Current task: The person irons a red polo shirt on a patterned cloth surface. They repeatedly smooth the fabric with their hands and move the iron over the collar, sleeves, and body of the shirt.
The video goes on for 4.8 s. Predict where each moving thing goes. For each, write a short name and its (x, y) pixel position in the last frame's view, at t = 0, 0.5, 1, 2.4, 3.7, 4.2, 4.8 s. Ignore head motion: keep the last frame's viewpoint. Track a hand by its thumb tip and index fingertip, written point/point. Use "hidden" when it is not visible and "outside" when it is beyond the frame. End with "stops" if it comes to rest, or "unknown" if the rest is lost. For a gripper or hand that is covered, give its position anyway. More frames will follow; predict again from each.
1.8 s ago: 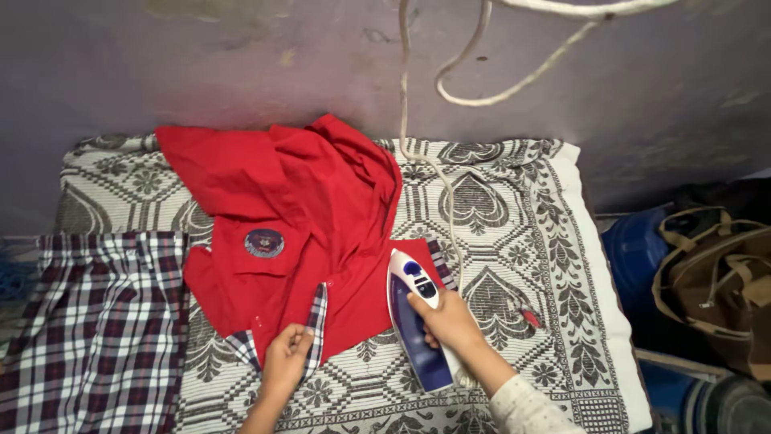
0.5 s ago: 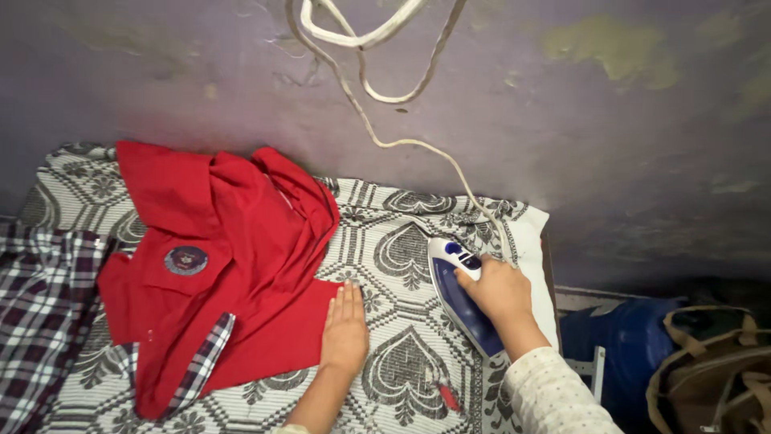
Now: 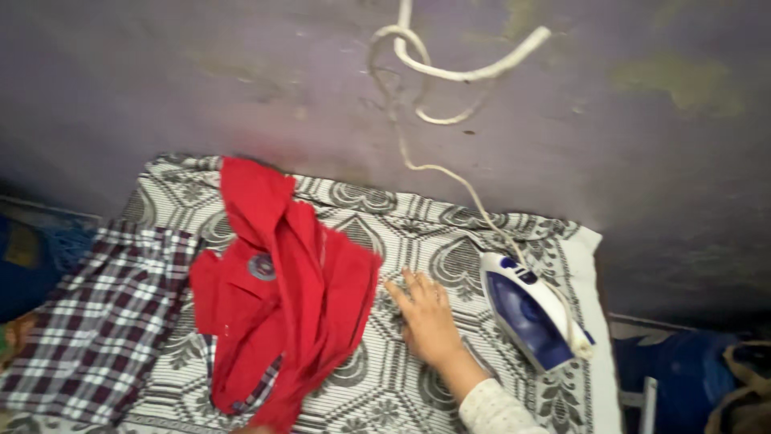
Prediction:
red polo shirt: (289, 295) (262, 301) (237, 309) (331, 20) (335, 288) (335, 278) (336, 307)
left hand: (330, 412)/(337, 407) (323, 328)/(296, 303) (263, 388)/(263, 377) outside (277, 210)/(263, 181) (269, 198)/(261, 179) (329, 278)/(319, 249)
right hand: (407, 324)/(389, 280) (298, 368)/(300, 365) (282, 374)/(264, 342) outside (399, 214)/(447, 206) (414, 208)/(423, 205) (329, 301)/(341, 268)

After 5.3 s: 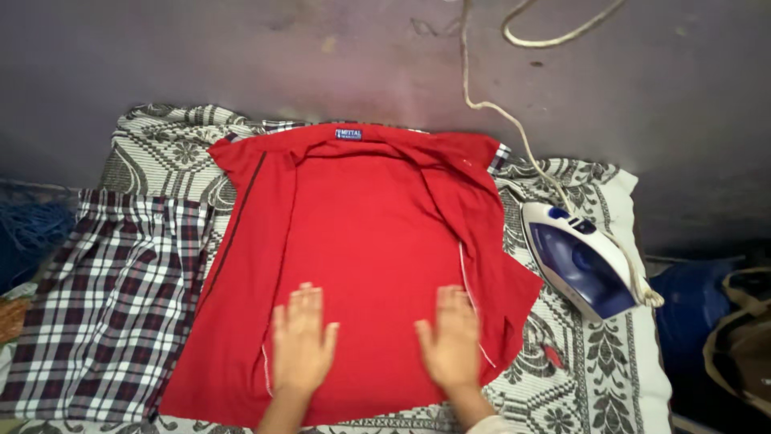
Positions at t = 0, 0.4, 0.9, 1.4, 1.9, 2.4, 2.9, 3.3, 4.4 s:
white and blue steam iron: (581, 262) (581, 262) (581, 262) (575, 252) (559, 294) (357, 291) (323, 253) (305, 298) (362, 342)
left hand: (335, 324)/(314, 287) (306, 382)/(281, 347) (301, 405)/(306, 394) (369, 359)/(367, 338) (286, 336)/(274, 308) (272, 341)/(248, 307) (266, 343)/(246, 311) (263, 343)/(245, 310) (312, 314)/(296, 278)
right hand: (413, 326)/(438, 290) (457, 374)/(487, 336) (585, 291)/(617, 256) (585, 242)/(596, 225) (558, 290)/(561, 277) (342, 262)/(352, 274) (306, 221)/(317, 240) (293, 268)/(301, 286) (346, 316)/(367, 320)

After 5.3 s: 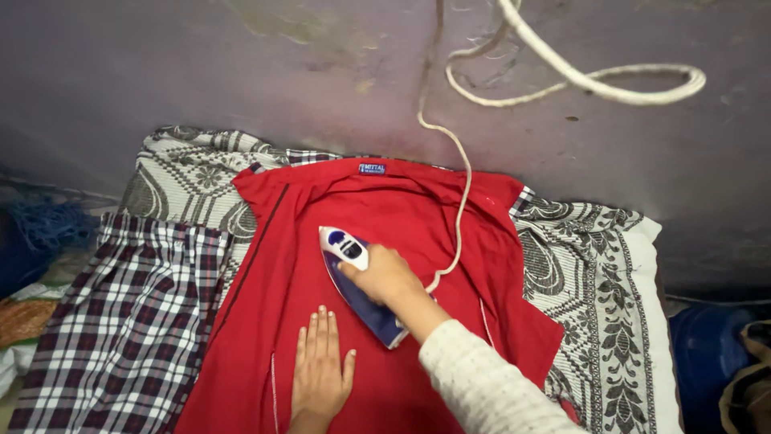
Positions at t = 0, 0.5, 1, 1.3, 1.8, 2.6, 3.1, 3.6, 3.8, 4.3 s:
white and blue steam iron: (364, 287) (445, 276) (455, 366) (449, 271) (424, 384) (389, 331) (430, 250) (371, 268) (355, 304) outside
left hand: (353, 350)/(328, 314) (352, 351)/(329, 314) (349, 350)/(328, 311) (352, 352)/(327, 316) (344, 353)/(325, 317) (344, 352)/(320, 316) (342, 344)/(317, 311) (343, 348)/(314, 313) (323, 351)/(296, 316) (309, 388)/(291, 347)
right hand: (346, 267)/(365, 265) (433, 249)/(447, 262) (443, 336)/(460, 344) (440, 243)/(457, 263) (424, 382)/(426, 368) (368, 323)/(390, 309) (411, 236)/(433, 231) (356, 260)/(375, 260) (337, 302)/(353, 291) outside/(377, 428)

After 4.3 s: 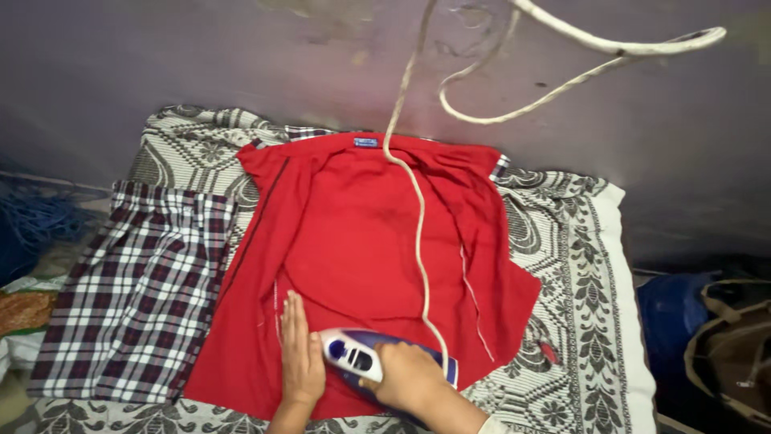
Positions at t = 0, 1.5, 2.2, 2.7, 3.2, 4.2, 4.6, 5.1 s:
red polo shirt: (367, 271) (367, 271) (367, 271) (368, 265) (385, 262) (387, 265) (395, 262) (388, 261)
white and blue steam iron: (383, 369) (348, 193) (320, 368) (470, 316) (479, 316) (475, 306) stops
left hand: (317, 330)/(298, 296) (341, 401)/(333, 398) (237, 336)/(211, 306) (225, 340)/(203, 332) (374, 356)/(372, 328) (311, 157)/(295, 151) (382, 187)/(365, 159) (310, 338)/(289, 331)
right hand: (367, 383)/(383, 362) (319, 180)/(348, 174) (300, 361)/(321, 359) (460, 293)/(469, 304) (465, 293)/(489, 282) (403, 368)/(410, 353) (411, 388)/(430, 367) (400, 372)/(416, 346)

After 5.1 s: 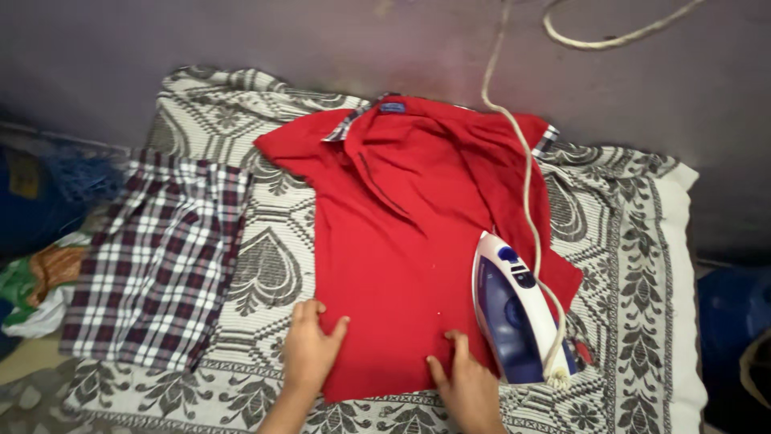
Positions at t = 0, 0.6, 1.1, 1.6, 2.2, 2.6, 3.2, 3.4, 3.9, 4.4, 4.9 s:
red polo shirt: (424, 244) (420, 234) (421, 231) (418, 237) (417, 237) (418, 239) (421, 234) (422, 233) (423, 221) stops
left hand: (341, 318)/(319, 310) (326, 302)/(322, 310) (293, 132)/(286, 131) (342, 158)/(322, 146) (334, 224)/(328, 215) (325, 292)/(313, 296) (327, 271)/(317, 265) (327, 276)/(326, 268) (314, 220)/(286, 205) (302, 109)/(300, 106) (385, 216)/(382, 179)
right hand: (431, 360)/(450, 334) (323, 338)/(334, 324) (331, 354)/(339, 347) (325, 375)/(343, 359) (341, 312)/(343, 307) (331, 233)/(333, 200) (353, 195)/(349, 165) (372, 158)/(390, 132) (370, 125)/(402, 114) (411, 129)/(407, 130) (344, 309)/(360, 268)

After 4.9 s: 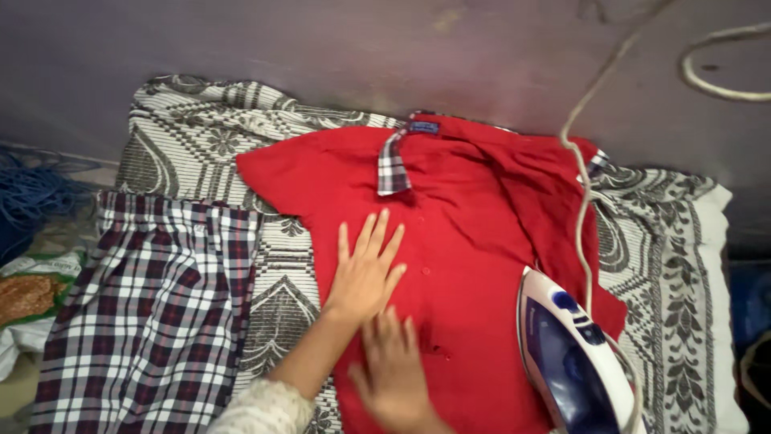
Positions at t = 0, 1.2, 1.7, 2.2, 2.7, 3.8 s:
red polo shirt: (448, 275) (445, 293) (443, 287) stops
white and blue steam iron: (576, 356) (576, 356) (576, 356) (555, 369) (536, 375) (365, 290)
left hand: (402, 265)/(398, 223) (408, 173)/(369, 166) (418, 284)/(408, 254) outside outside (308, 353)/(317, 381)
right hand: (356, 368)/(372, 320) (438, 411)/(450, 401) (485, 432)/(494, 424) (552, 361)/(574, 331) (543, 368)/(546, 361) (352, 262)/(359, 274)

